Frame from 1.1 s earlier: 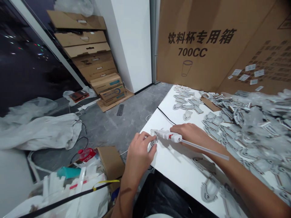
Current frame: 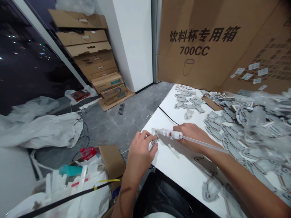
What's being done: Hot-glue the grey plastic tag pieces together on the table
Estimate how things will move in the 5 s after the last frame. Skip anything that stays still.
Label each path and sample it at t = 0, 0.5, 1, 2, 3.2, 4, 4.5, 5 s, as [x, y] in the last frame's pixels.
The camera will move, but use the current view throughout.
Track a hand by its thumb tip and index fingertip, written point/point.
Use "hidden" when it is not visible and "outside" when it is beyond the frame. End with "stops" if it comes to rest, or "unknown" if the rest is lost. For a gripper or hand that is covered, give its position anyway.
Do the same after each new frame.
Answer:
white hot glue gun: [170, 133] [170, 133] [171, 132] [214, 97] [280, 70] [202, 101] [182, 124] [175, 132]
grey plastic tag piece: [154, 138] [154, 138] [155, 137] [155, 136] [180, 112] stops
grey plastic tag piece: [205, 163] [205, 163] [205, 163] [205, 163] [208, 158] [166, 135] [158, 135] [157, 134]
left hand: [155, 143]/[158, 138] [155, 143]/[157, 138] [155, 142]/[157, 138] [156, 143]/[157, 140] [213, 159]/[213, 149] [172, 140]/[170, 131] [160, 139]/[163, 135] [159, 140]/[162, 136]
right hand: [176, 134]/[180, 139] [177, 134]/[180, 139] [178, 134]/[181, 139] [198, 100]/[195, 105] [267, 69]/[247, 73] [195, 108]/[192, 115] [184, 129]/[191, 132] [179, 133]/[185, 137]

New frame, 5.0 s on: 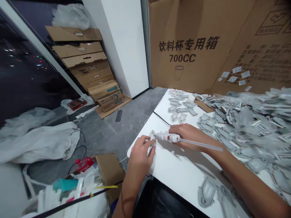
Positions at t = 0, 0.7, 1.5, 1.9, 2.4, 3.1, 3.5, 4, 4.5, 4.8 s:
white hot glue gun: [168, 137] [166, 138] [166, 138] [166, 137] [166, 137] [166, 137] [164, 136] [188, 107] [186, 109] [184, 109]
grey plastic tag piece: [151, 140] [151, 140] [151, 140] [151, 140] [152, 140] [152, 140] [152, 140] [151, 140] [162, 143] [155, 144]
left hand: [153, 146]/[157, 142] [153, 146]/[156, 147] [153, 146]/[156, 147] [153, 147]/[155, 147] [153, 146]/[156, 147] [153, 147]/[156, 147] [153, 146]/[156, 148] [153, 146]/[156, 145] [154, 151]/[161, 135] [154, 147]/[154, 138]
right hand: [172, 139]/[178, 142] [169, 139]/[176, 143] [171, 138]/[177, 143] [174, 138]/[177, 142] [175, 138]/[176, 142] [174, 137]/[176, 142] [170, 137]/[174, 143] [185, 112]/[189, 120] [182, 112]/[187, 120] [181, 113]/[186, 122]

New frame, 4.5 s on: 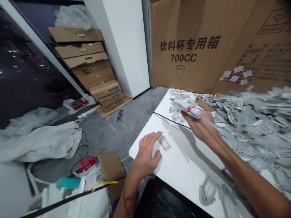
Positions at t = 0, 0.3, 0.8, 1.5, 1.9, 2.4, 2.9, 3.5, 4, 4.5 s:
white hot glue gun: [187, 108] [186, 109] [169, 133] [167, 140] [167, 140] [166, 140] [166, 140] stops
grey plastic tag piece: [164, 142] [157, 143] [151, 143] stops
left hand: [156, 150]/[162, 134] [156, 146]/[155, 138] [154, 147]/[154, 143] [154, 150]/[155, 146] stops
right hand: [183, 111]/[188, 119] [182, 113]/[187, 121] [172, 135]/[180, 139] [169, 143]/[176, 144] [170, 141]/[176, 143] [171, 141]/[176, 144] [174, 140]/[176, 144] [175, 140]/[177, 144] [173, 139]/[176, 144] [172, 138]/[178, 143]

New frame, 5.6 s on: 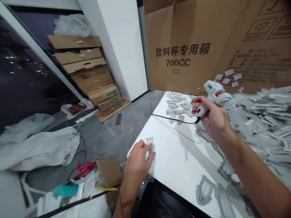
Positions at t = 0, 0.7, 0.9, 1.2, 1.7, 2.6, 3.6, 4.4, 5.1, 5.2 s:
white hot glue gun: [215, 96] [242, 84] [245, 84] [244, 83] [233, 87] [186, 105] [165, 143] stops
grey plastic tag piece: [150, 146] [162, 119] [165, 115] [166, 118] stops
grey plastic tag piece: hidden hidden hidden [209, 136] [196, 147] [165, 149] [151, 146] stops
left hand: [152, 152]/[153, 148] [165, 123]/[167, 120] [173, 121]/[172, 115] [208, 141]/[212, 135] [188, 153]/[185, 157] [169, 153]/[166, 153] [153, 152]/[155, 150] [152, 153]/[156, 151] [151, 154]/[154, 153] [151, 154]/[154, 153]
right hand: [201, 97]/[199, 101] [229, 81]/[221, 84] [231, 80]/[225, 83] [231, 80]/[223, 84] [221, 85]/[214, 90] [183, 117]/[182, 117] [172, 143]/[172, 145] [171, 146]/[173, 147] stops

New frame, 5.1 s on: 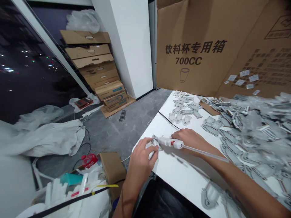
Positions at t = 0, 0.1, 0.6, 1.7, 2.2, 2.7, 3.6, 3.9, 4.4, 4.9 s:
white hot glue gun: [170, 142] [171, 142] [171, 142] [171, 141] [169, 144] [173, 134] [174, 133] [180, 122] [181, 121] [175, 137]
grey plastic tag piece: [154, 145] [154, 145] [155, 145] [156, 144] [156, 143] [156, 142] [159, 142] [158, 142] [162, 148] [154, 139]
left hand: [156, 151]/[159, 151] [156, 151]/[159, 151] [155, 151]/[159, 151] [156, 151]/[159, 151] [156, 152]/[158, 151] [154, 152]/[159, 149] [154, 152]/[162, 148] [154, 152]/[162, 148] [158, 152]/[162, 140] [156, 148]/[154, 139]
right hand: [176, 144]/[179, 147] [176, 144]/[180, 147] [177, 144]/[180, 148] [178, 142]/[180, 146] [178, 142]/[178, 144] [178, 137]/[183, 140] [174, 135]/[183, 140] [179, 126]/[185, 131] [179, 125]/[186, 130] [177, 140]/[184, 143]

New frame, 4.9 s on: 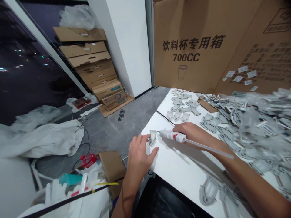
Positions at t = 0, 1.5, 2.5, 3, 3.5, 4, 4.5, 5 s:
white hot glue gun: [173, 136] [170, 138] stops

